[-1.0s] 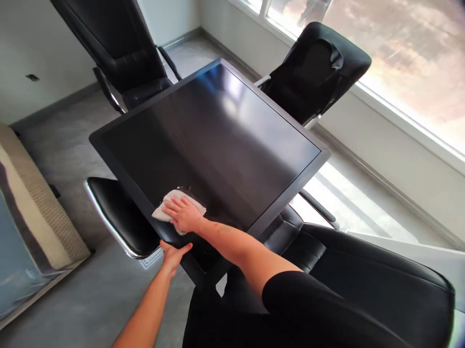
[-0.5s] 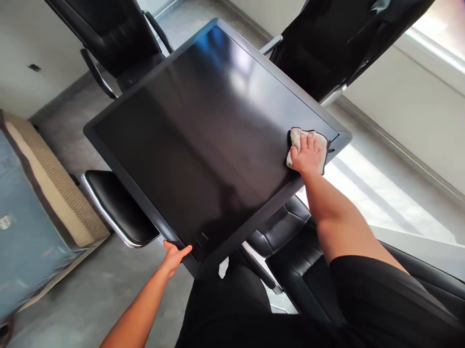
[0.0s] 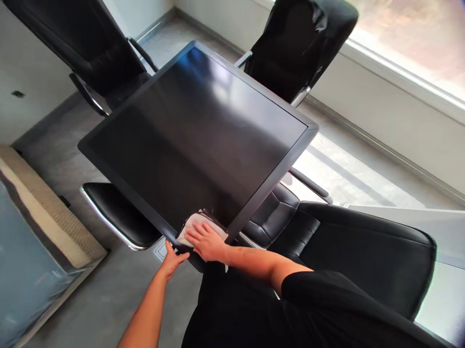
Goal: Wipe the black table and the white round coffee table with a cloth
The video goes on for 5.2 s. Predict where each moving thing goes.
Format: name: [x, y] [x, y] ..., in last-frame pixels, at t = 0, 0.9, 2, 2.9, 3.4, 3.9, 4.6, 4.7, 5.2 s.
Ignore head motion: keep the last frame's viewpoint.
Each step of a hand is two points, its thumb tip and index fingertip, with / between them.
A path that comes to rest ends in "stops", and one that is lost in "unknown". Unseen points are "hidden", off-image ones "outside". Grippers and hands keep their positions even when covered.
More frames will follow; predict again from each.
light grey cloth with black trim: [202, 232] [287, 160] [236, 172] [136, 195] [184, 265] [142, 202] [150, 214] [178, 242] [189, 253]
left hand: [190, 252]/[172, 237] [184, 304]/[177, 290] outside/[177, 334] outside outside/[173, 331] outside/[187, 339] outside outside/[188, 344] outside/[188, 343]
right hand: [197, 245]/[185, 233] [276, 165]/[279, 158] [221, 173]/[229, 162] [126, 213]/[129, 202] [192, 277]/[167, 282] [139, 214]/[131, 204] [153, 228]/[140, 220] [176, 257]/[163, 250] [188, 266]/[177, 260]

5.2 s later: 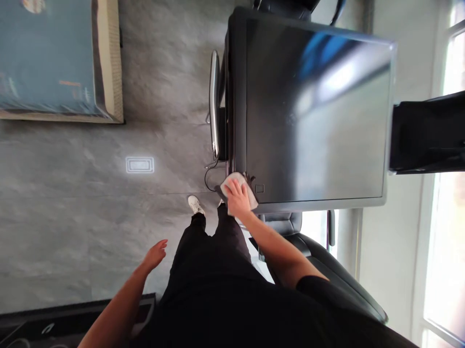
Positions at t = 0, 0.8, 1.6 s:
light grey cloth with black trim: [239, 190] [241, 184] [362, 196]
right hand: [230, 197]/[223, 185] [233, 195]/[226, 181] [356, 196]/[359, 191]

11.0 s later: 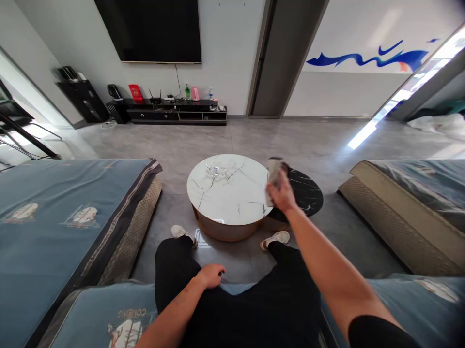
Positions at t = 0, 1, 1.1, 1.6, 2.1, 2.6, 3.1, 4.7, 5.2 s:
light grey cloth with black trim: [276, 180] [241, 202] [240, 202] [260, 195] [214, 195] [263, 192] [228, 205] [205, 199] [253, 192]
left hand: [219, 281]/[226, 276] [238, 235]/[238, 236] [236, 230]/[238, 231] [233, 229]/[239, 229] [226, 246]/[232, 239] [223, 244]/[227, 239] [224, 247]/[231, 242] unknown
right hand: [267, 186]/[272, 173] [231, 204]/[231, 195] [231, 204]/[231, 195] [251, 191]/[258, 188] [203, 199]/[206, 189] [255, 188]/[263, 186] [215, 205]/[223, 197] [194, 202]/[194, 194] [243, 190]/[249, 185]

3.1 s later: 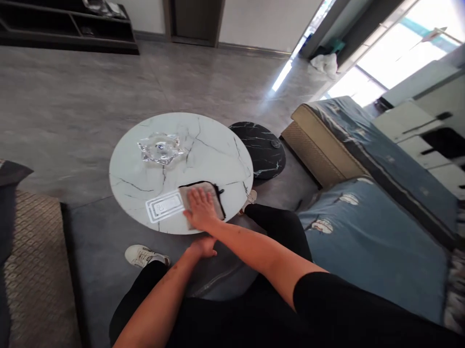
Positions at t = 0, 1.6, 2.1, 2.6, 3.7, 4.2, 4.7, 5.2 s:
light grey cloth with black trim: [201, 202] [163, 209] [227, 171] [210, 203] [202, 146] [207, 132] [232, 134] [231, 149]
right hand: [184, 211]/[189, 192] [145, 226]/[138, 209] [214, 171]/[218, 161] [194, 216]/[194, 196] [189, 148]/[189, 139] [195, 132]/[196, 123] [224, 130]/[230, 124] [220, 147]/[226, 141]

